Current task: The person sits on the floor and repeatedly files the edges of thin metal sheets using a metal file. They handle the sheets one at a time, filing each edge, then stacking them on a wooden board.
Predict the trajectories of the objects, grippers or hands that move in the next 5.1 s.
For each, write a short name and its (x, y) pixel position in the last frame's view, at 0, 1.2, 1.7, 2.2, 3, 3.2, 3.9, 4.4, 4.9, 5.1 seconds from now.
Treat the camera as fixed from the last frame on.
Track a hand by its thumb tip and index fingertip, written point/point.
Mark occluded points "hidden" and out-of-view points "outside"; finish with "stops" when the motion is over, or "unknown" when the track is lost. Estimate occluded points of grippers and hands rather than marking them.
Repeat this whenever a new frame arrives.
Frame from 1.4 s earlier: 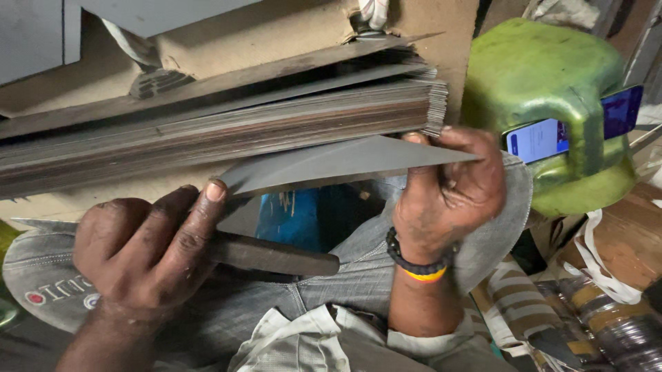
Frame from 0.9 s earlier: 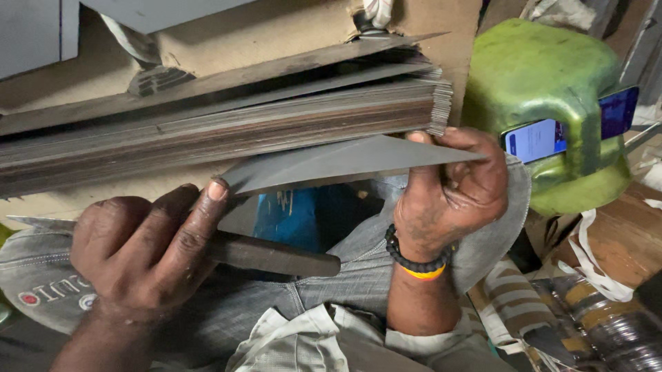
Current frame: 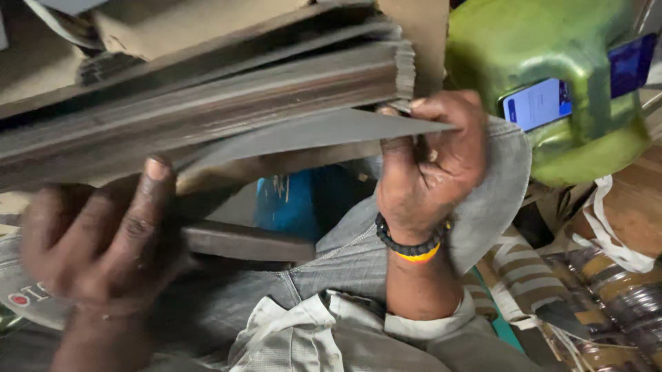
long dark metal file: (181, 237) (178, 230) (181, 233) (207, 231) (209, 220) (208, 224) (172, 218) (77, 231) (74, 245) (107, 236)
notched grey metal sheet: (222, 153) (220, 146) (233, 150) (262, 168) (271, 165) (269, 169) (260, 142) (227, 173) (143, 201) (138, 246)
left hand: (160, 200)/(164, 158) (153, 187)/(159, 152) (174, 203)/(167, 162) (209, 191)/(230, 195) (233, 190)/(243, 185) (232, 202)/(247, 189) (209, 178)/(234, 160) (27, 215)/(21, 188) (48, 214)/(8, 229) (77, 219)/(25, 232)
right hand: (382, 112)/(416, 114) (392, 107)/(417, 112) (401, 107)/(418, 117) (389, 115)/(420, 118) (412, 154)/(421, 134) (413, 153)/(419, 134) (508, 132)/(485, 117) (498, 130)/(483, 111) (519, 134)/(556, 113) (324, 259)/(373, 268)

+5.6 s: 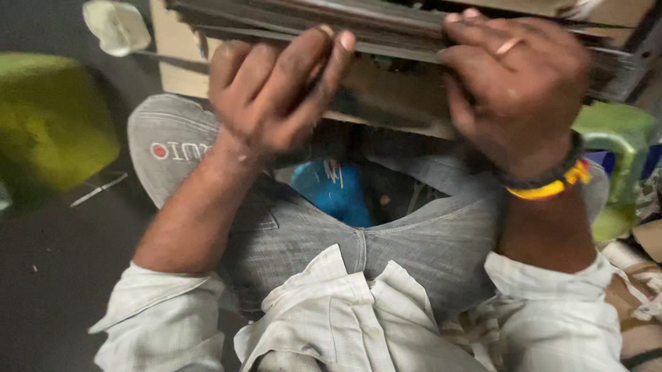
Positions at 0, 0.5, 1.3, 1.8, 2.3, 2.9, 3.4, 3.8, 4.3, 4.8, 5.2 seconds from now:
long dark metal file: (295, 88) (282, 168) (252, 94) (240, 93) (286, 142) (280, 138) (222, 142) (328, 104) (320, 60) stops
notched grey metal sheet: (378, 48) (335, 57) (323, 74) (321, 73) (324, 73) (328, 70) (422, 54) hidden hidden hidden hidden
left hand: (319, 75)/(340, 51) (341, 130)/(339, 96) (328, 73)/(331, 48) (328, 75)/(327, 63) (346, 84)/(342, 78) (317, 87)/(322, 81) (322, 133)/(310, 98) (318, 133)/(325, 94) (293, 53)/(311, 3) (303, 40)/outside outside
right hand: (466, 78)/(457, 67) (469, 80)/(460, 63) (474, 92)/(461, 59) (482, 97)/(472, 68) (469, 112)/(464, 87) (464, 120)/(462, 98) (460, 105)/(461, 88) (472, 93)/(494, 53) (477, 62)/outside (470, 61)/outside (452, 56)/outside

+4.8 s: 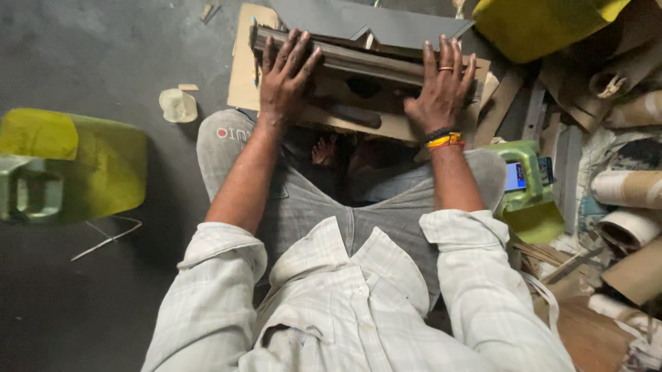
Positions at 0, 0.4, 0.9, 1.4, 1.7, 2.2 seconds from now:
notched grey metal sheet: (370, 21) (370, 21) (362, 15) (364, 15) (366, 14) outside
left hand: (312, 78)/(321, 51) (359, 17)/outside (357, 10)/(353, 0) (345, 6)/outside (350, 7)/outside (349, 15)/outside
right hand: (411, 98)/(428, 47) (398, 92)/(429, 33) (483, 34)/(480, 14) (477, 29)/(474, 18) (481, 14)/(479, 12) outside

